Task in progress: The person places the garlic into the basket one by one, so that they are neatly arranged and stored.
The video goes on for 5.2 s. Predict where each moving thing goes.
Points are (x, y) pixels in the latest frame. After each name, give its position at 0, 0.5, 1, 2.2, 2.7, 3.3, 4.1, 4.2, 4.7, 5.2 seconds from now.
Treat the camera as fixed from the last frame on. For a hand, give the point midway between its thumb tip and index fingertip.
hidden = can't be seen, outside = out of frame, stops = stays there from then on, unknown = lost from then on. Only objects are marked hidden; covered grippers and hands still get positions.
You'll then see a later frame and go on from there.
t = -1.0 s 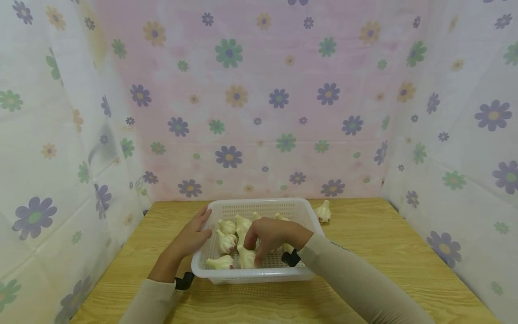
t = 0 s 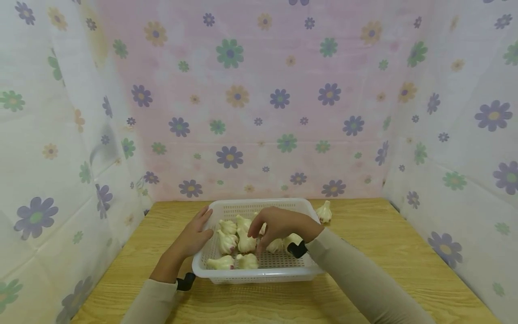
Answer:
white garlic bulb: (325, 213) (325, 213) (325, 213) (324, 212) (324, 212) (327, 212) (332, 210) (333, 210) (334, 196) (321, 190)
right hand: (258, 245) (282, 211) (315, 193) (328, 207) (327, 212) (329, 211) (335, 211) (336, 210) (338, 197) (325, 191)

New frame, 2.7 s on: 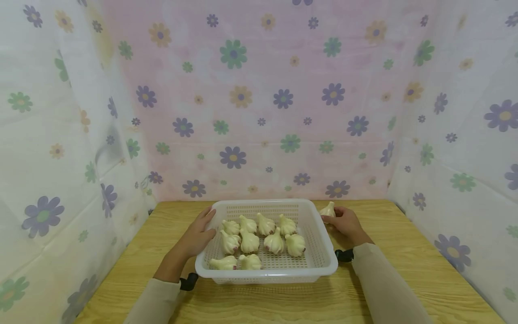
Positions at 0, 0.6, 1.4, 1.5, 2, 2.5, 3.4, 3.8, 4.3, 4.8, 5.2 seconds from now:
white garlic bulb: (328, 213) (331, 213) (336, 211) (336, 210) (337, 196) (324, 190) (290, 208) (277, 223) (274, 241) (272, 255) (269, 259)
right hand: (331, 213) (333, 212) (339, 212) (340, 211) (341, 197) (328, 192) (295, 212) (285, 223) (281, 242) (278, 253) (276, 257)

